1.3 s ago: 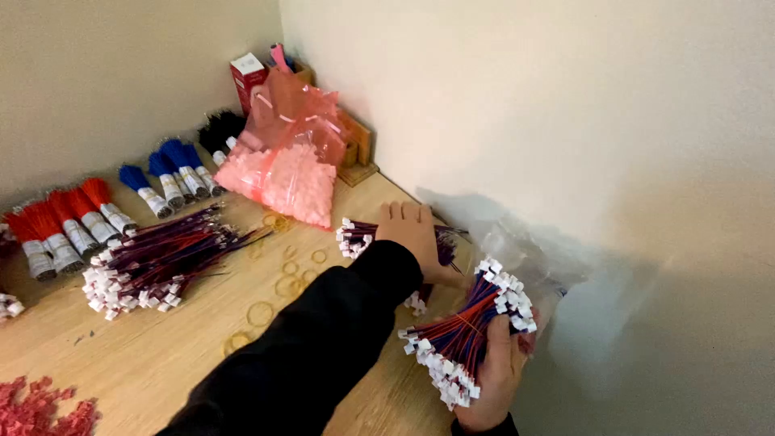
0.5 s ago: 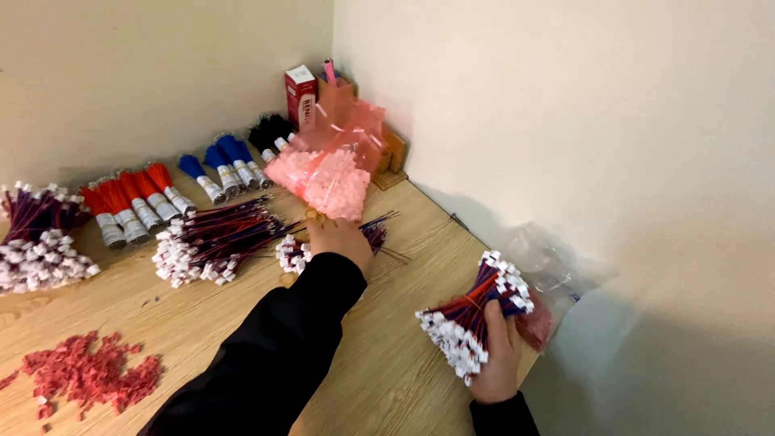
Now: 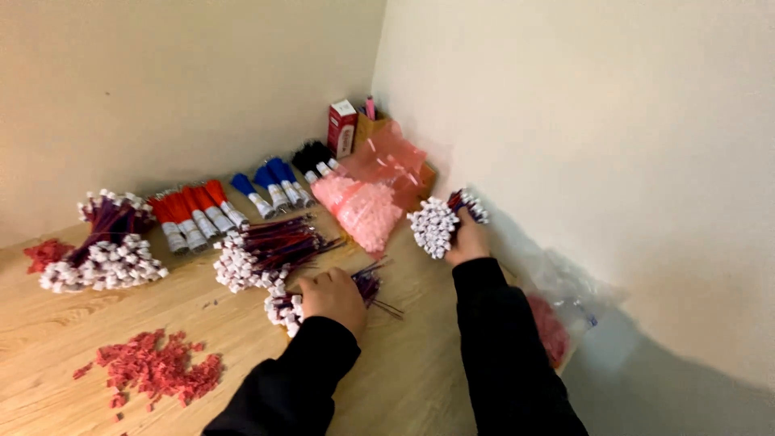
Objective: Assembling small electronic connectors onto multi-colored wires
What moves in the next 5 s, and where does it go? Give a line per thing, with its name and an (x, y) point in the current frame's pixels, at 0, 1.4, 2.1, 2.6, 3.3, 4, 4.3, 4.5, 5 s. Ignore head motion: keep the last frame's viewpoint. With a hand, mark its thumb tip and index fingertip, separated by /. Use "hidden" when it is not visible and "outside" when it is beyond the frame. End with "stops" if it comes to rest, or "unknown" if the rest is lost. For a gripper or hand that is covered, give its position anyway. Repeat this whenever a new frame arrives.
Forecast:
bunch of wires with white connectors on one end: (322, 298) outside stops
left hand: (349, 290)/(338, 288) outside outside outside outside outside outside outside outside
right hand: (448, 197)/(440, 201) outside outside outside outside outside outside outside outside

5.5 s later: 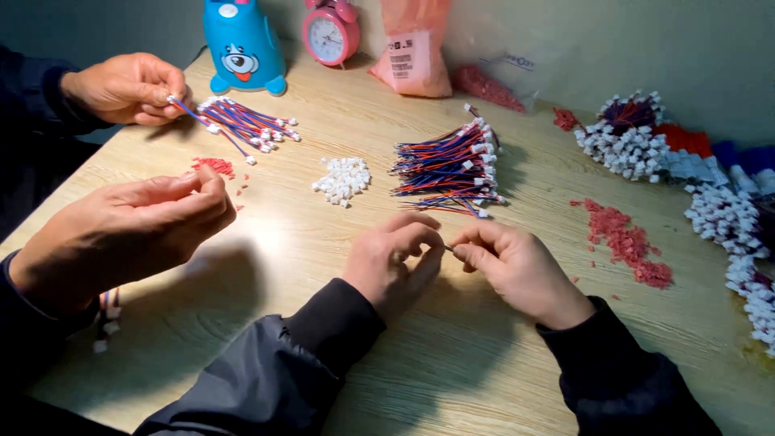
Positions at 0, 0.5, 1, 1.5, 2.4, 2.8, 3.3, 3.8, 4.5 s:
short red, blue and black cable: (451, 248) (448, 250) (448, 253) (452, 256) (452, 263) (451, 264) (453, 268) (452, 271) (443, 245)
small white connector housing: hidden hidden hidden (429, 246) (437, 251) (437, 253) (438, 256) (438, 260) (431, 245)
left hand: (445, 248)/(443, 249) (344, 205)/(345, 199) (349, 210)/(348, 208) (430, 248)/(425, 240) (431, 249)/(432, 232) (433, 252)/(434, 228) (435, 257)/(431, 233) (439, 261)/(434, 238) (429, 241)/(428, 221)
right hand: (456, 246)/(450, 245) (449, 246)/(450, 250) (450, 250)/(448, 253) (455, 251)/(451, 253) (454, 256)/(454, 258) (452, 257)/(454, 259) (455, 260)/(461, 264) (446, 261)/(455, 268) (447, 250)/(453, 255)

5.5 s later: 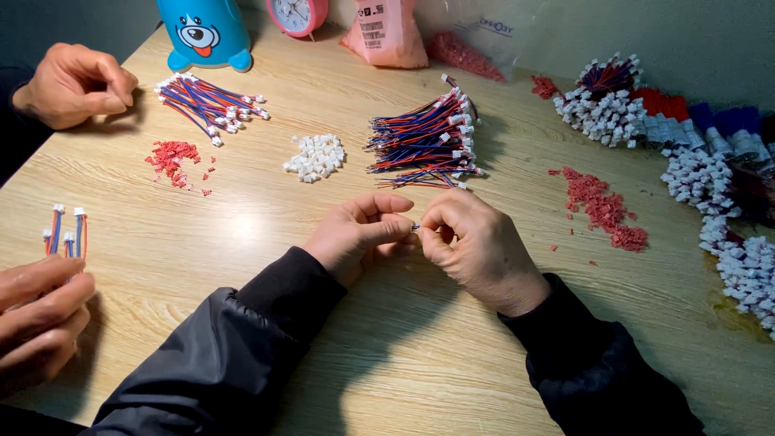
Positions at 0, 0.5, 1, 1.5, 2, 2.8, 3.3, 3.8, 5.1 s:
short red, blue and black cable: (418, 226) (443, 281) (437, 288) stops
small white connector housing: (412, 226) (396, 261) (386, 277) stops
short red, blue and black cable: hidden hidden (438, 179) (429, 217) (442, 199) (430, 227) (440, 215) (442, 221) (425, 217)
left hand: (411, 224)/(407, 205) (396, 257)/(401, 244) (404, 223)/(404, 214) (421, 223)/(425, 206) (390, 208)/(393, 211) (427, 232)/(429, 229) (407, 213)/(410, 202) (428, 231)/(431, 233) (415, 218)/(414, 220)
right hand: (419, 226)/(429, 234) (466, 189)/(466, 183) (468, 183)/(470, 171) (439, 217)/(423, 186) (490, 202)/(486, 160) (434, 231)/(435, 188) (488, 202)/(492, 164) (462, 213)/(459, 179) (438, 211)/(436, 221)

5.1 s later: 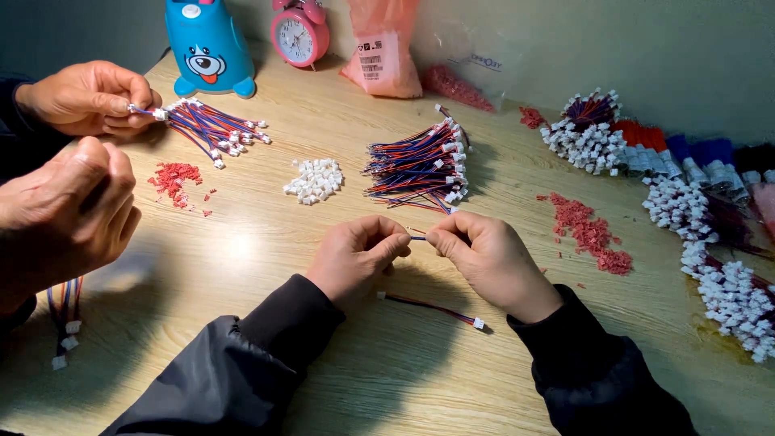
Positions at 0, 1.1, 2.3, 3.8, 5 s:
short red, blue and black cable: (419, 237) (434, 245) (425, 252) stops
left hand: (409, 239)/(408, 240) (343, 215)/(351, 203) (392, 236)/(394, 230) (413, 236)/(416, 241) (405, 242)/(403, 224)
right hand: (431, 232)/(429, 241) (435, 241)/(434, 246) (430, 251)/(427, 255) stops

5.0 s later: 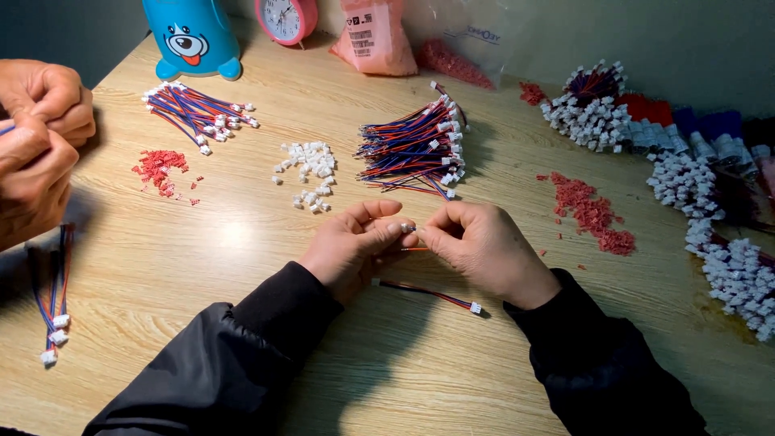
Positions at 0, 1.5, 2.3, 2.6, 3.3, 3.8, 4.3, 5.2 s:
short red, blue and black cable: (419, 240) (415, 232) (412, 229) (413, 232) (409, 234) (403, 236) (433, 234) (239, 184)
small white connector housing: (407, 226) (407, 227) (404, 225) (404, 230) (403, 227) (400, 227) (396, 224) (227, 184)
left hand: (400, 227)/(397, 208) (406, 230)/(398, 209) (402, 227)/(398, 204) (405, 230)/(401, 206) (401, 226)/(399, 199) (402, 228)/(399, 203) (404, 228)/(407, 214) (231, 183)/(233, 167)
right hand: (422, 233)/(422, 237) (421, 229)/(420, 235) (421, 231)/(419, 235) (419, 234)/(419, 236) (416, 231)/(414, 237) (404, 226)/(404, 231) (433, 151)/(429, 137) (216, 186)/(210, 180)

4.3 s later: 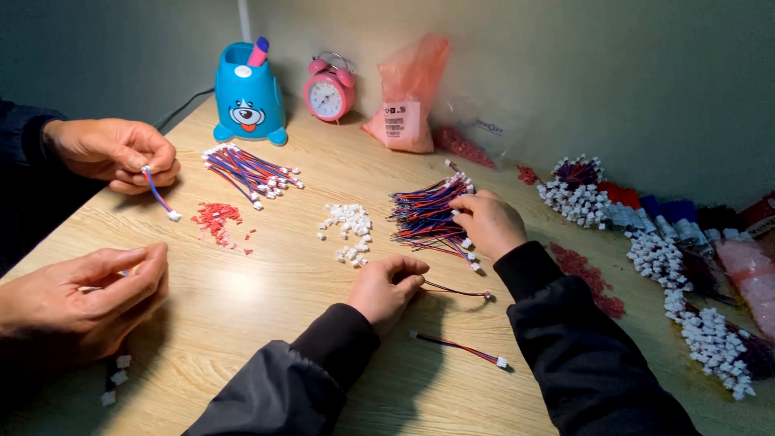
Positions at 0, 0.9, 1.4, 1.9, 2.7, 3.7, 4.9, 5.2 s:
short red, blue and black cable: (455, 291) (307, 239) (278, 239) (276, 237) (251, 225) (296, 238) (266, 226) (273, 227)
small white connector housing: (421, 280) (296, 238) (270, 241) (269, 238) (243, 224) (249, 225) (251, 219) (257, 224)
left hand: (429, 284)/(432, 271) (296, 237)/(293, 223) (269, 245)/(258, 231) (265, 243)/(258, 230) (247, 226)/(249, 221) (244, 231)/(240, 229) (248, 225)/(252, 220) (249, 225)/(259, 227)
right hand: (456, 218)/(452, 206) (297, 240)/(291, 234) (280, 242)/(274, 239) (280, 237)/(275, 235) (246, 234)/(244, 226) outside (272, 231)/(279, 237) (285, 231)/(295, 237)

